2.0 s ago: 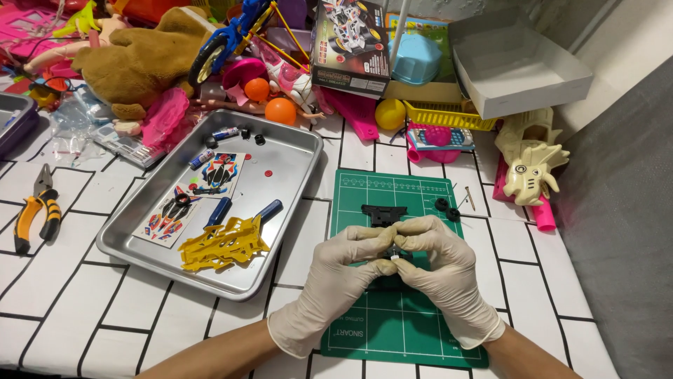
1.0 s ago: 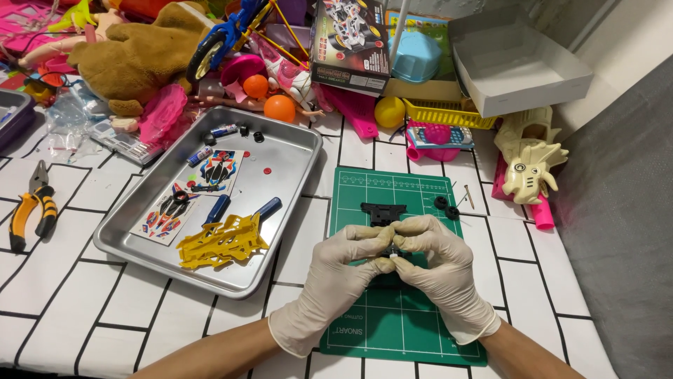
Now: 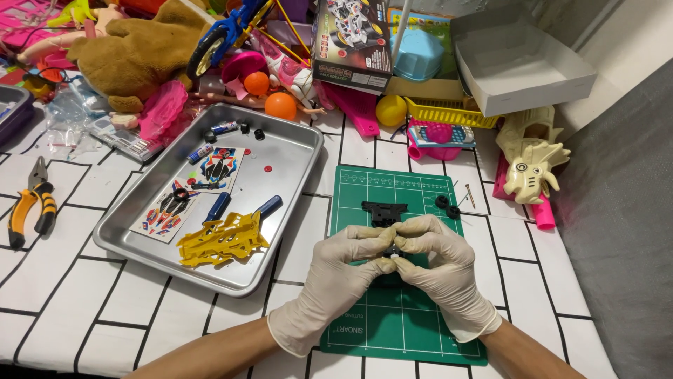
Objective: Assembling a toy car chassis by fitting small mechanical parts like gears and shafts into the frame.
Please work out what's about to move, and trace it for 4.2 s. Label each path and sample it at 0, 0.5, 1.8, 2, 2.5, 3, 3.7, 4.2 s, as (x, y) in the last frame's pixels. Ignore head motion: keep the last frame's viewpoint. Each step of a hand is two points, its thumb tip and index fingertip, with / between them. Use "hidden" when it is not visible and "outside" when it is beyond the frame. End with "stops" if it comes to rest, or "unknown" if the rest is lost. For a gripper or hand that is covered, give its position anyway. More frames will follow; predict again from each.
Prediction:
left hand: (395, 267)/(392, 236) (395, 267)/(392, 236) (397, 245)/(396, 222) (393, 248)/(400, 228) (408, 260)/(411, 243) (415, 299)/(421, 277) (409, 297)/(419, 286) (407, 297)/(421, 284)
right hand: (392, 261)/(400, 249) (392, 262)/(401, 249) (408, 257)/(396, 219) (412, 263)/(380, 234) (400, 270)/(385, 255) (399, 311)/(370, 269) (396, 312)/(368, 277) (391, 312)/(373, 278)

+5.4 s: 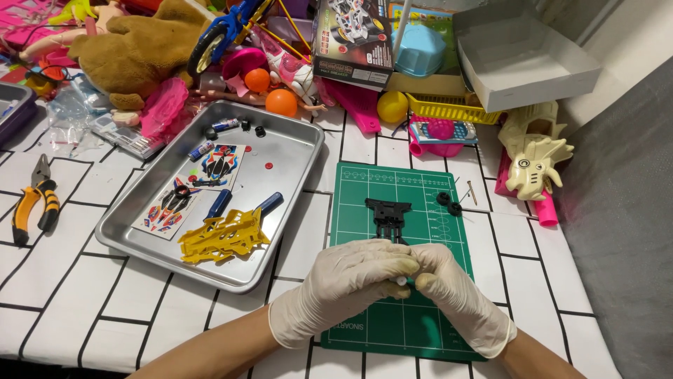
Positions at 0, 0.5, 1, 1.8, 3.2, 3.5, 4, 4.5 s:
small silver motor with blue end cap and white gear: (401, 279) hidden hidden hidden (396, 282) (396, 280) (407, 251) (387, 229)
left hand: (409, 289)/(410, 266) (408, 289)/(413, 269) (411, 288)/(416, 275) (407, 291)/(416, 280) (408, 294)/(407, 274) (410, 287)/(407, 269) (395, 258)/(395, 236) (387, 227)/(381, 210)
right hand: (421, 282)/(397, 289) (393, 292)/(363, 273) (390, 299)/(366, 280) (393, 301)/(365, 280) (414, 282)/(393, 295) (415, 276)/(389, 281) (417, 265)/(401, 247) (417, 236)/(406, 221)

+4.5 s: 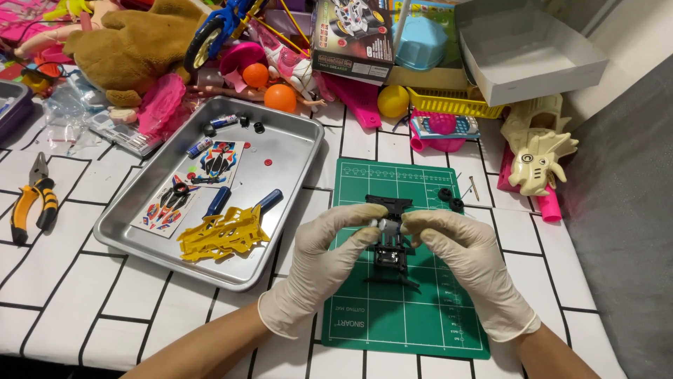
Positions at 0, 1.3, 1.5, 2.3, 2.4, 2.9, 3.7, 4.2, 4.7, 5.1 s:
small silver motor with blue end cap and white gear: (387, 226) hidden hidden hidden hidden (342, 247) stops
left hand: (388, 224)/(381, 207) (349, 234)/(346, 234) (350, 233)/(347, 231) (409, 256)/(410, 254) (413, 262)/(417, 261) (422, 291)/(412, 290) (440, 282)/(415, 282) (437, 250)/(431, 230) (350, 247)/(345, 224) (352, 262)/(338, 243)
right hand: (418, 232)/(406, 218) (418, 231)/(395, 220) (420, 232)/(397, 219) (403, 241)/(403, 187) (402, 247)/(409, 182) (406, 183)/(415, 161) (410, 225)/(427, 185) (409, 221)/(424, 219) (432, 217)/(436, 214) (430, 234)/(419, 203)

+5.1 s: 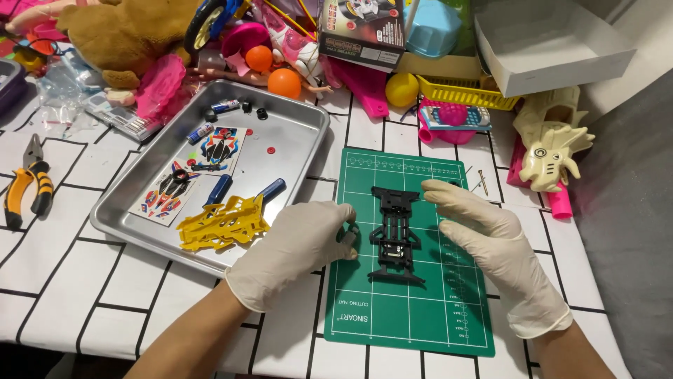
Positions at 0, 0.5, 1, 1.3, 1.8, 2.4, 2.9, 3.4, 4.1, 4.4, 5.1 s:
left hand: (356, 254)/(342, 234) (350, 242)/(352, 226) (366, 254)/(389, 179) (381, 243)/(401, 167) (405, 225)/(419, 172) (384, 217)/(417, 169) (411, 205)/(443, 181) (393, 228)/(401, 227) (403, 235)/(390, 245) (407, 234)/(408, 220) (419, 228)/(434, 180)
right hand: (438, 228)/(427, 196) (437, 231)/(427, 187) (432, 228)/(419, 195) (406, 249)/(399, 234) (366, 280)/(380, 268) (368, 292)/(372, 292) (361, 336)/(367, 337) (347, 304)/(358, 302) (337, 293)/(334, 301) (341, 310)/(334, 308) (342, 309)/(329, 304)

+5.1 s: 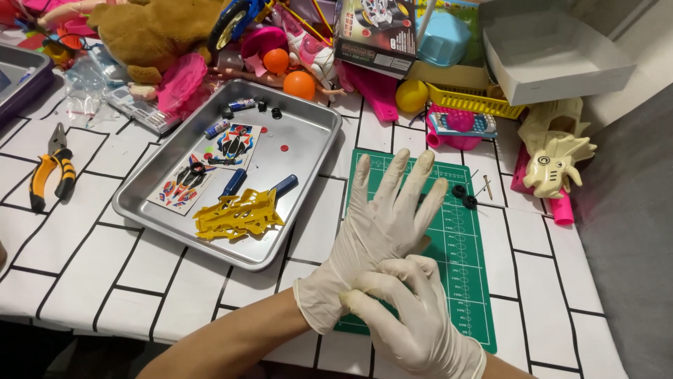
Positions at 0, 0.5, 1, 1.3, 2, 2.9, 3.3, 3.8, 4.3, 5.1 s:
small silver motor with blue end cap and white gear: hidden hidden hidden hidden (365, 234) (393, 240) (402, 244) (416, 240) stops
left hand: (428, 228)/(445, 182) (432, 251)/(466, 184) (443, 217)/(440, 215) (422, 196)/(425, 202) (367, 248)/(371, 220) (385, 245)/(417, 202) (402, 255)/(426, 196) (416, 247)/(428, 196) stops
right hand: (359, 296)/(345, 292) (330, 352)/(323, 358) (311, 365)/(308, 358) (322, 338)/(310, 334) (447, 214)/(439, 219) (407, 243)/(408, 236) (409, 242)/(413, 246) (424, 233)/(426, 245) stops

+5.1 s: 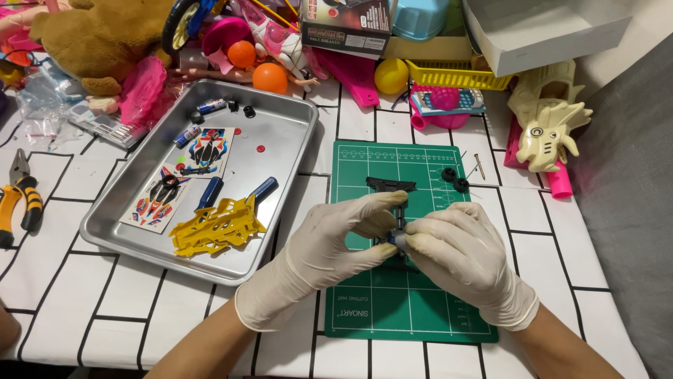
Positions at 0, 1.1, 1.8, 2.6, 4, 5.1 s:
small silver motor with blue end cap and white gear: (399, 240) (392, 228) (390, 235) (388, 239) (385, 239) (394, 242)
left hand: (398, 248)/(407, 195) (400, 241)/(390, 197) (377, 261)/(378, 213) (388, 232)/(384, 219) (380, 236)/(386, 219) (387, 247)/(389, 236)
right hand: (406, 230)/(408, 246) (399, 229)/(401, 235) (395, 233)/(395, 236) (393, 238)/(392, 242) (393, 242)/(393, 242) (399, 246)/(401, 246)

